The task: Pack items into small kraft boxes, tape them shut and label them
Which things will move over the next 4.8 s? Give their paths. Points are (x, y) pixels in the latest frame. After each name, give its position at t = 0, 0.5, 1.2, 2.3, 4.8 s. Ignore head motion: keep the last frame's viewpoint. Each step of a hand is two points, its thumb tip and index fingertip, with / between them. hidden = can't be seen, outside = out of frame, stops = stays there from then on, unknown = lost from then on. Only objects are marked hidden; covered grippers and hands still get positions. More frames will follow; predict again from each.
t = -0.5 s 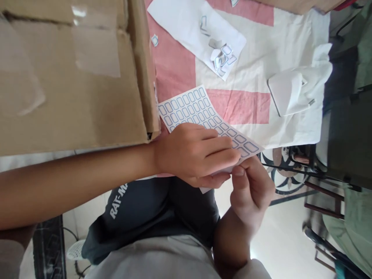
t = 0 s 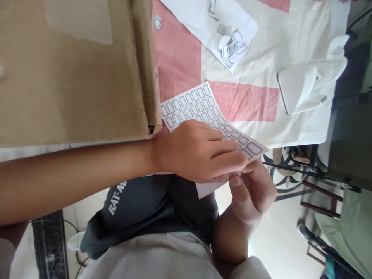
sheet of blue-bordered labels: (205, 124) (241, 126) hidden hidden (275, 52)
left hand: (234, 173)/(230, 164) (238, 179)/(245, 159) unknown

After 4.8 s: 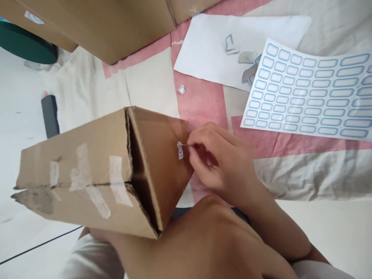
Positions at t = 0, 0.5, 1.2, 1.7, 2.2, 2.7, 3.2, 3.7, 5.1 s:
small kraft box with torn taped flaps: (105, 174) (105, 174) (114, 172) (112, 170) (118, 170) (112, 173) (109, 184) (102, 196) (116, 175)
right hand: (196, 148)/(186, 153) (190, 154)/(178, 158) (193, 151)/(181, 154) (192, 165)/(174, 158) (190, 199)/(179, 191) (158, 264)/(160, 197) unknown

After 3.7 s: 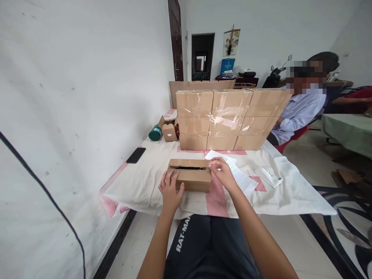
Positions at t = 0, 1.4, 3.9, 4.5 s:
small kraft box with torn taped flaps: (189, 174) (189, 174) (272, 140) hidden
left hand: (181, 183)/(178, 174) (204, 177)/(202, 167) unknown
right hand: (210, 165)/(208, 166) (206, 169)/(207, 154) (272, 145)/(281, 135) (170, 140)/(165, 132)

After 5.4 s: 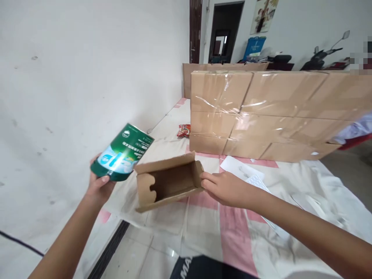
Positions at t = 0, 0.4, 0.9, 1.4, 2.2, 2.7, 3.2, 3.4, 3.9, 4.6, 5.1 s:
small kraft box with tabbed flaps: (170, 182) (200, 267) (181, 250) (201, 253) (206, 207) (211, 195) (211, 197) (217, 197) (220, 201) (285, 245) (284, 218)
green milk powder can: (123, 153) (161, 194) (139, 219) (182, 192) (185, 185) (187, 179) (191, 183) (198, 181) (193, 183) (203, 203) (224, 202)
left hand: (112, 174)/(105, 156) (132, 250)/(124, 182) outside/(93, 214) (163, 231)/(155, 179) (165, 196)/(176, 175) (170, 177)/(189, 167) (168, 189)/(187, 167) (177, 187)/(187, 165) (182, 196)/(193, 168) (188, 211)/(208, 190) (212, 203)/(211, 193)
right hand: (211, 188)/(208, 190) (207, 208)/(192, 191) (194, 177)/(191, 166) (213, 191)/(206, 179) (211, 180)/(207, 168) (210, 175)/(208, 166) (214, 178)/(211, 168) (219, 179)/(216, 171) (215, 180)/(211, 170) (232, 197)/(223, 192) (257, 189)/(248, 180)

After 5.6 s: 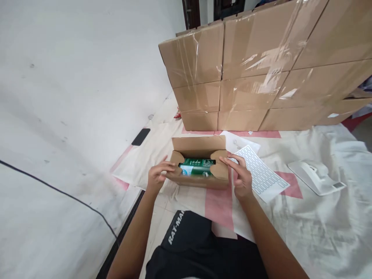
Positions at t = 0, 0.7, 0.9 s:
left hand: (166, 174)/(175, 166) (197, 177)/(196, 162) (205, 179)/(203, 159)
right hand: (231, 179)/(219, 160) (220, 168)/(218, 154) (219, 167)/(216, 155)

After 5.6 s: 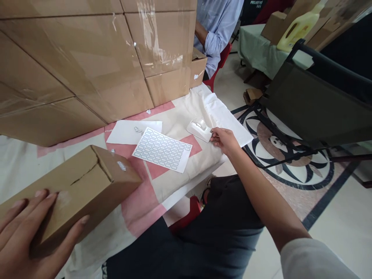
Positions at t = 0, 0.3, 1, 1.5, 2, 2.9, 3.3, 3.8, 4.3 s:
small kraft box with tabbed flaps: hidden hidden hidden (59, 217) hidden (39, 223) (41, 220) (17, 237) (36, 226)
strip of clear tape: hidden hidden (214, 137) (212, 144) outside outside outside outside outside
right hand: (210, 130)/(215, 134) (210, 131)/(218, 135) (211, 137)/(216, 142) (209, 149)/(214, 151) unknown

